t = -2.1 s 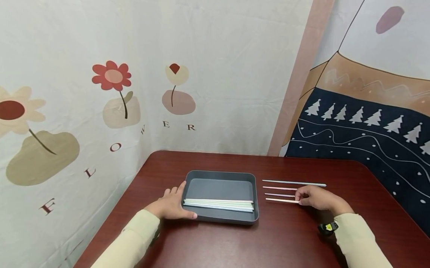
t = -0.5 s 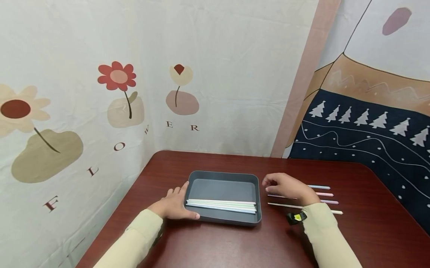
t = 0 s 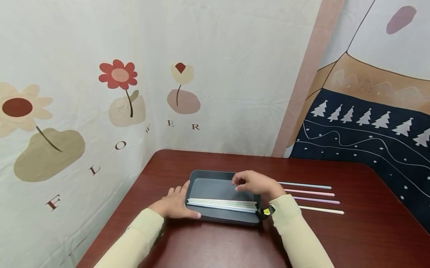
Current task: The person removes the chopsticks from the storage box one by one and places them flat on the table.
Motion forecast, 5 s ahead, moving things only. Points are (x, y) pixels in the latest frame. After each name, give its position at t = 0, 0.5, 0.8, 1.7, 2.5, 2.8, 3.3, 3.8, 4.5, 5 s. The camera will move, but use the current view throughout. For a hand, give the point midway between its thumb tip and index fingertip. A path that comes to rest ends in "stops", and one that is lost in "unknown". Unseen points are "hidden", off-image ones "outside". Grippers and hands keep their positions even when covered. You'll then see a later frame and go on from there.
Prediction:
pink chopstick: (224, 200) (224, 200) (224, 200) (225, 197) (225, 195) (225, 193) (223, 183) (235, 182) (282, 189) (302, 204)
right hand: (229, 188) (216, 197) (214, 198) (213, 197) (212, 197) (212, 194) (212, 184) (225, 182) (270, 189) (291, 204)

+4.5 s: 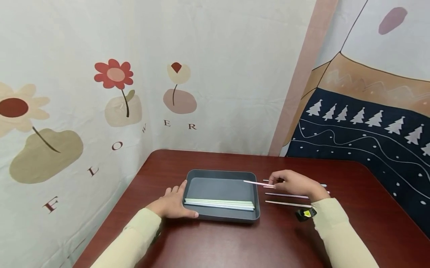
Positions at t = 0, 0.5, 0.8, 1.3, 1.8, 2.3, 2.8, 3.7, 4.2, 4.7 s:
pink chopstick: (277, 187) (298, 201) (303, 210) (305, 215) stops
right hand: (267, 188) (287, 202) (292, 211) (292, 215) (293, 215) (278, 200) (240, 190) (210, 198) stops

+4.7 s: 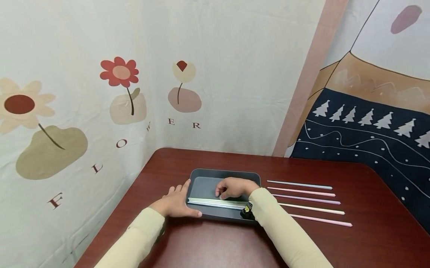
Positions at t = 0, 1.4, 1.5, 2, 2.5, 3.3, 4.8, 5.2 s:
pale green chopstick: (220, 200) (221, 191) (222, 188) (234, 187) (262, 192) (304, 209) (310, 227) (319, 227)
right hand: (213, 199) (213, 192) (213, 190) (226, 188) (254, 193) (295, 210) (302, 225) (299, 221)

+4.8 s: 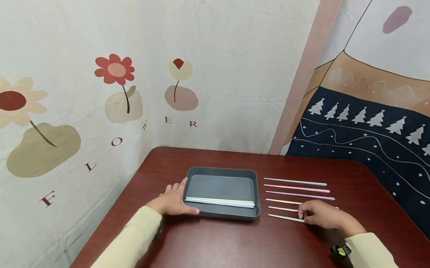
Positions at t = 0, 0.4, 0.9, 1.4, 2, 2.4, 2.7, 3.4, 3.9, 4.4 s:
pale green chopstick: (306, 221) (316, 220) stops
pale green chopstick: (220, 200) (220, 200) (220, 200) (220, 200) (220, 200) (220, 200) (220, 200) (219, 197) (220, 195) (221, 186)
right hand: (297, 222) (295, 217) (269, 200) (242, 193) (217, 190) (211, 194) (210, 197) (210, 197) (210, 197) (212, 188)

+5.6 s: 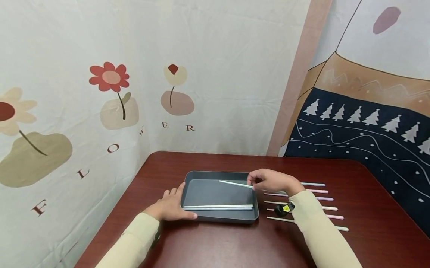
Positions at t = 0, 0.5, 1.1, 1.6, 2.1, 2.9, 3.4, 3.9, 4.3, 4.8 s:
pale green chopstick: (255, 187) (279, 199) (301, 215) (305, 227) (308, 234) stops
right hand: (245, 189) (270, 201) (293, 216) (297, 228) (299, 233) (298, 232) (285, 217) (252, 198) (225, 194) (208, 202)

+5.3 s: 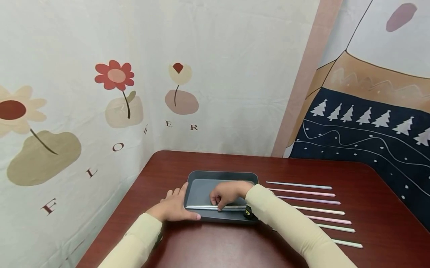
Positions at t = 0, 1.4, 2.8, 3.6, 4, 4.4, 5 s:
pale yellow chopstick: (220, 206) (222, 200) (242, 190) (283, 206) (303, 219) (311, 233) (314, 244)
right hand: (211, 209) (211, 201) (232, 191) (273, 208) (292, 220) (299, 234) (301, 245)

